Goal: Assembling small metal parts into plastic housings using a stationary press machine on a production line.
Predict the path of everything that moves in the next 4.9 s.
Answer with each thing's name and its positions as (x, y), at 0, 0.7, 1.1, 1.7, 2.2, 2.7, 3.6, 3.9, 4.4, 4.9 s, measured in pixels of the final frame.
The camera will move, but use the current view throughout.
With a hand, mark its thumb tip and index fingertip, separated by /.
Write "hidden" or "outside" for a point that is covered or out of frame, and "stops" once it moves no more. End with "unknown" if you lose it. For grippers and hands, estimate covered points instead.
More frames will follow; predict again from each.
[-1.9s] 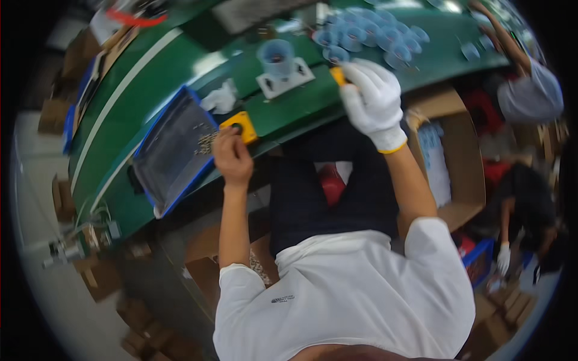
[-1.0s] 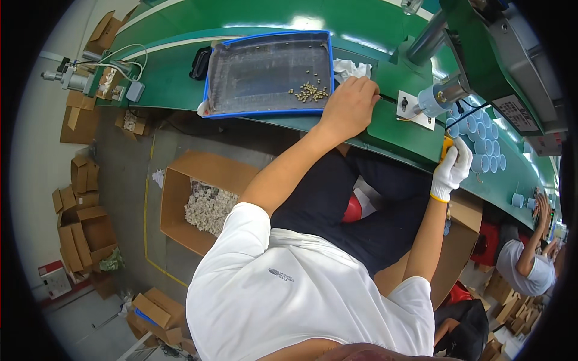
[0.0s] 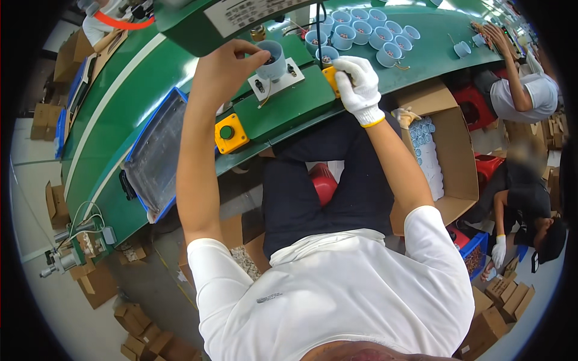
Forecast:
light blue plastic housing: (402, 44) (402, 44) (402, 44) (402, 44) (402, 44) (402, 44) (400, 42) (399, 41) (275, 52) (268, 54)
left hand: (263, 53)/(254, 52) (236, 127)/(229, 122) (234, 129)/(228, 127) (240, 286)/(243, 289) (251, 137)/(247, 127) (247, 136)/(239, 128) (186, 130)/(186, 129) (178, 140)/(182, 139) (188, 133)/(191, 138) (191, 131)/(192, 139)
right hand: (340, 72)/(337, 65) (338, 74)/(337, 68) (340, 72)/(340, 65) (340, 66)/(338, 55) (349, 67)/(347, 57) (290, 76)/(304, 45) (301, 6)/outside (387, 53)/(393, 46) (265, 69)/(278, 28) (256, 68)/(268, 30)

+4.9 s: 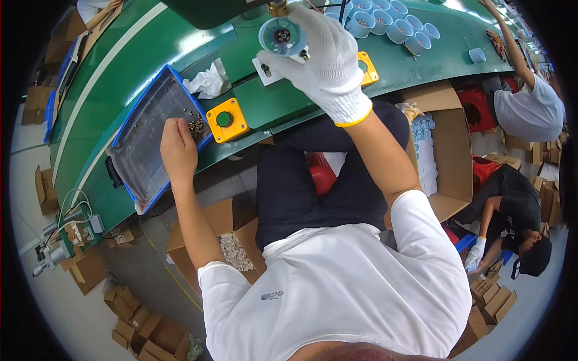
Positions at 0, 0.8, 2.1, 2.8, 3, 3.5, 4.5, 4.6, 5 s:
left hand: (183, 118)/(183, 126) (224, 128)/(223, 124) (250, 96)/(244, 92) (238, 96)/(233, 91) (242, 94)/(237, 88) (242, 75)/(236, 72) (241, 82)/(237, 70) (226, 119)/(219, 110) (230, 118)/(224, 114)
right hand: (266, 53)/(287, 10) (348, 68)/(349, 57) (361, 63)/(365, 50) (376, 249)/(368, 232) (372, 243)/(367, 241) (357, 57)/(359, 54) (357, 70)/(359, 64) (352, 69)/(355, 63) (354, 64)/(356, 61)

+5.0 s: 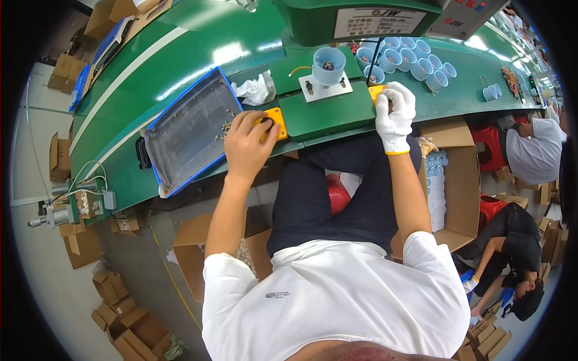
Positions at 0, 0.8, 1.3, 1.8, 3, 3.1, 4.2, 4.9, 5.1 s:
light blue plastic housing: (328, 66) (328, 66) (328, 66) (385, 59) hidden hidden hidden hidden hidden
left hand: (272, 125)/(267, 120) (204, 90)/(201, 89) (264, 92)/(266, 90) (268, 100)/(268, 98) (278, 95)/(277, 94) (271, 98)/(270, 97) (266, 102)/(266, 102) (275, 99)/(272, 95) (277, 99)/(275, 92)
right hand: (381, 96)/(383, 93) (379, 99)/(383, 92) (378, 104)/(388, 89) (371, 66)/(396, 47) (466, 70)/(468, 68) (460, 68)/(462, 67) (439, 19)/(449, 20) (314, 77)/(330, 44) (310, 71)/(328, 42)

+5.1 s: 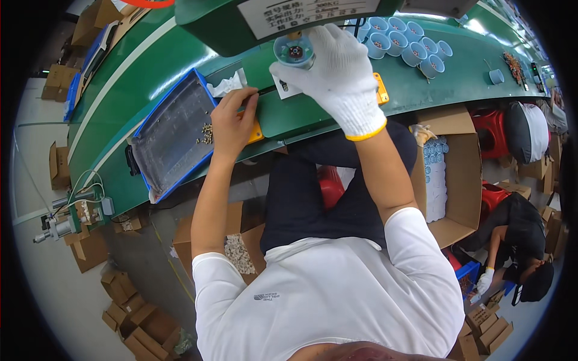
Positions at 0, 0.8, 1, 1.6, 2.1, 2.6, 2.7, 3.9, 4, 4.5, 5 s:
left hand: (255, 96)/(253, 89) (236, 123)/(236, 119) (241, 103)/(240, 98) (252, 100)/(246, 100) (268, 63)/(261, 56) (294, 59)/(283, 51) (291, 62)/(282, 52) (248, 130)/(243, 122) (239, 125)/(237, 123) (177, 100)/(175, 99) (179, 99)/(177, 98)
right hand: (283, 65)/(299, 31) (367, 83)/(372, 70) (368, 81)/(371, 69) (370, 80)/(372, 70) (371, 82)/(372, 71) (370, 80)/(369, 71) (371, 81)/(371, 72) (370, 84)/(369, 82) (371, 85)/(371, 82) (374, 84)/(372, 79) (376, 83)/(373, 79)

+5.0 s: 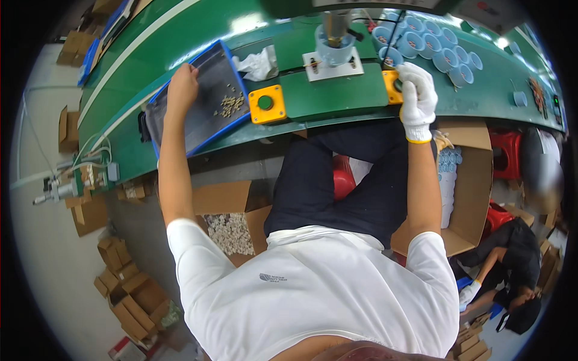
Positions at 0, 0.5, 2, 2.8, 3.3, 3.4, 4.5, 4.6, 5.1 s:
left hand: (199, 70)/(197, 69) (282, 82)/(279, 76) (278, 88)/(276, 81) (289, 87)/(284, 80) (292, 89)/(287, 84) (285, 101)/(280, 96) (252, 76)/(249, 73) (258, 75)/(253, 69) (261, 75)/(258, 74)
right hand: (406, 82)/(403, 77) (368, 73)/(395, 47) (502, 76)/(514, 77) (315, 63)/(334, 25) (333, 62)/(353, 34) (376, 68)/(389, 46) (385, 244)/(371, 218) (396, 232)/(378, 211) (446, 144)/(410, 152)

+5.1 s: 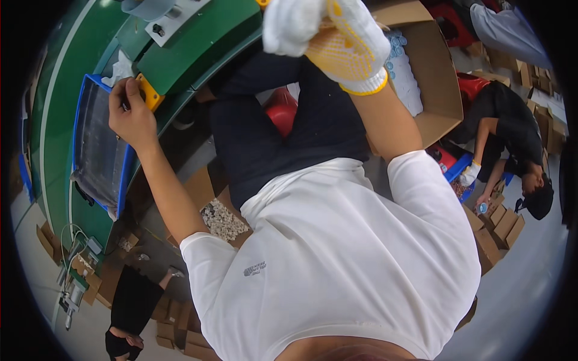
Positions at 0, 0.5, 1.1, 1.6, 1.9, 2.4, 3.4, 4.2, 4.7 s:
left hand: (131, 80)/(130, 81) (141, 76)/(134, 74) outside (146, 82)/(136, 76) (154, 88)/(147, 88) (90, 144)/(88, 144) (114, 108)/(113, 106) (154, 87)/(151, 82) (157, 87)/(155, 85)
right hand: (332, 8)/(292, 48) outside outside outside outside outside (187, 5)/outside unknown

